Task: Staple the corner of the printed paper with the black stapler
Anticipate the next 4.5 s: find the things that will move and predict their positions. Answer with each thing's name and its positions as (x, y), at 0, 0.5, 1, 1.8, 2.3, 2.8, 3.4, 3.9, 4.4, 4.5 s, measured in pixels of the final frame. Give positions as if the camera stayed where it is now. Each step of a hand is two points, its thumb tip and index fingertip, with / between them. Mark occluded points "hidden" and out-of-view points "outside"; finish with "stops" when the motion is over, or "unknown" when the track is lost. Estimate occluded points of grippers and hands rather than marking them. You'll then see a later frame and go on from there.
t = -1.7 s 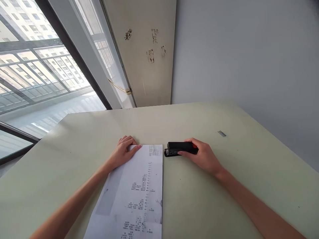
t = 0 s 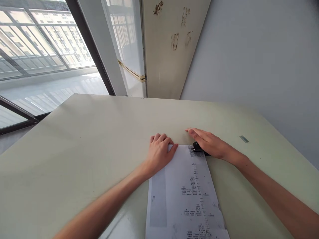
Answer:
black stapler with orange button: (202, 148) (199, 149) (198, 149) (197, 150) (197, 150) (197, 150) (211, 148) (200, 146) (207, 146) (207, 147)
printed white paper: (182, 193) (182, 192) (182, 192) (183, 191) (183, 192) (183, 191) (184, 182) (181, 181) (173, 176) (171, 176)
left hand: (175, 145)/(172, 150) (176, 145)/(174, 150) (177, 145)/(174, 149) (176, 145)/(174, 149) (176, 145)/(174, 149) (176, 145)/(174, 149) (176, 145)/(173, 149) (175, 144)/(172, 148) (170, 141)/(168, 145) (168, 141)/(165, 144)
right hand: (190, 131)/(186, 136) (189, 134)/(185, 137) (188, 134)/(185, 137) (189, 135)/(185, 136) (189, 135)/(185, 137) (189, 135)/(184, 138) (186, 137)/(182, 130) (195, 130)/(186, 129) (213, 135)/(202, 140) (214, 135)/(203, 142)

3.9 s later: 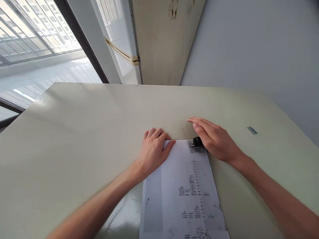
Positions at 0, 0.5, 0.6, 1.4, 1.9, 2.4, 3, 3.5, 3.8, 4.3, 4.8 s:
black stapler with orange button: (202, 143) (210, 142) (211, 144) (206, 144) (214, 148) (215, 141) (194, 134) (177, 128) (168, 125) (161, 119) (166, 123)
printed white paper: (179, 190) (168, 186) (166, 185) (162, 175) (167, 199) (180, 193) (193, 178) (189, 173) (206, 161) (211, 156) (222, 146)
left hand: (172, 141)/(169, 144) (167, 138)/(164, 142) (164, 138)/(160, 141) (148, 126)/(145, 129) (154, 138)/(152, 140) (158, 138)/(159, 142) (173, 152)/(176, 130) (166, 153)/(162, 152) (154, 125)/(154, 118) (148, 119)/(146, 111) (153, 123)/(151, 116)
right hand: (196, 124)/(186, 122) (219, 130)/(204, 135) (219, 130)/(206, 138) (216, 133)/(206, 138) (203, 168)/(193, 160) (208, 150)/(206, 157) (218, 132)/(223, 147) (216, 128)/(212, 139) (230, 119)/(222, 119) (199, 139)/(200, 126) (197, 139)/(198, 124)

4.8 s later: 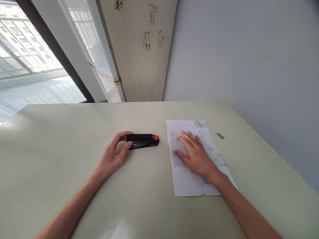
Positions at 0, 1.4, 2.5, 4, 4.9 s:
black stapler with orange button: (143, 141) (156, 154) (157, 158) (171, 148) (163, 153)
left hand: (132, 142)/(132, 135) (103, 127)/(111, 131) (123, 135)/(130, 141) (140, 147)/(140, 136) (141, 152)/(145, 151)
right hand: (176, 151)/(177, 137) (177, 157)/(171, 155) (165, 166)/(165, 161) (178, 149)/(175, 144) (170, 159)/(169, 149)

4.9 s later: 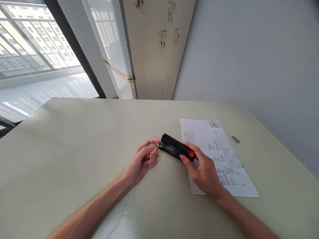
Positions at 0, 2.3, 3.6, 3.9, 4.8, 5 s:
black stapler with orange button: (176, 149) (172, 152) (119, 113) stops
left hand: (155, 146)/(158, 145) (177, 163)/(182, 173) (135, 118)/(132, 111) (140, 130)/(141, 120) (144, 141)/(145, 136) (143, 141)/(145, 136)
right hand: (182, 156)/(181, 146) (249, 134)/(245, 131) (201, 142)/(195, 142) (200, 141)/(195, 142) (197, 146)/(193, 144) (196, 147)/(192, 145)

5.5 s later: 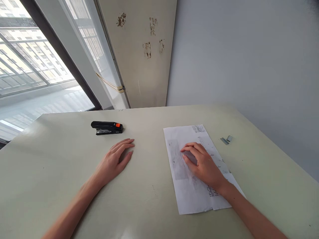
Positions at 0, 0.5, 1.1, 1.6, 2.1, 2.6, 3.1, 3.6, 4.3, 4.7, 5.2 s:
printed white paper: (198, 167) (198, 166) (199, 166) (199, 166) (199, 166) (199, 166) (193, 164) (160, 171) (137, 179) (125, 186) (104, 198)
long strip of staples: (224, 141) (224, 141) (224, 141) (224, 141) (224, 141) (224, 141) (224, 141) (224, 141) (142, 162) (128, 170) (110, 185)
left hand: (132, 153)/(135, 148) (133, 153)/(135, 148) (132, 153)/(135, 147) (132, 153)/(135, 147) (132, 154)/(135, 147) (132, 153)/(135, 147) (132, 153)/(135, 147) (134, 154)/(135, 147) (132, 163)/(134, 146) (107, 169)/(110, 154) (77, 194)/(85, 174)
right hand: (186, 155)/(181, 154) (187, 155)/(182, 154) (188, 154)/(183, 153) (190, 153)/(185, 152) (223, 141)/(220, 136) (217, 139)/(218, 136) (203, 141)/(203, 139) (192, 149)/(189, 149) (179, 170)/(170, 161) (179, 167)/(171, 162) (179, 168)/(171, 164)

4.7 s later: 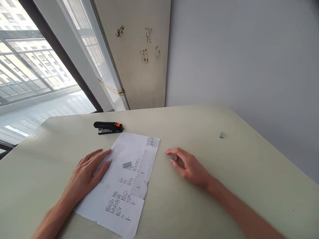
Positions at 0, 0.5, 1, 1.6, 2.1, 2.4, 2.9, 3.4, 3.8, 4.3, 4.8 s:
black stapler with orange button: (109, 127) (109, 127) (109, 127) (123, 125) (176, 153) (174, 153) (174, 155) (172, 157) (175, 155) stops
printed white paper: (125, 179) (106, 190) (103, 186) stops
long strip of staples: (127, 165) (110, 177) (107, 174) (107, 174) (107, 174) (107, 174) (107, 174) (107, 174) (108, 175) (108, 176) (122, 163)
left hand: (109, 164)/(111, 151) (82, 186)/(89, 168) (96, 136)/(94, 125) (123, 126)/(118, 122) (176, 154)/(170, 150) (168, 158)/(165, 148) (160, 161)/(161, 156) (159, 160)/(157, 160) (143, 162)/(143, 159) (109, 180)/(110, 169) (119, 167)/(121, 162)
right hand: (173, 161)/(166, 156) (173, 161)/(166, 158) (173, 161)/(166, 158) (176, 158)/(169, 155) (189, 140)/(185, 142) (187, 141)/(181, 145) (188, 142)/(182, 140) (173, 159)/(173, 154) (176, 157)/(176, 153) stops

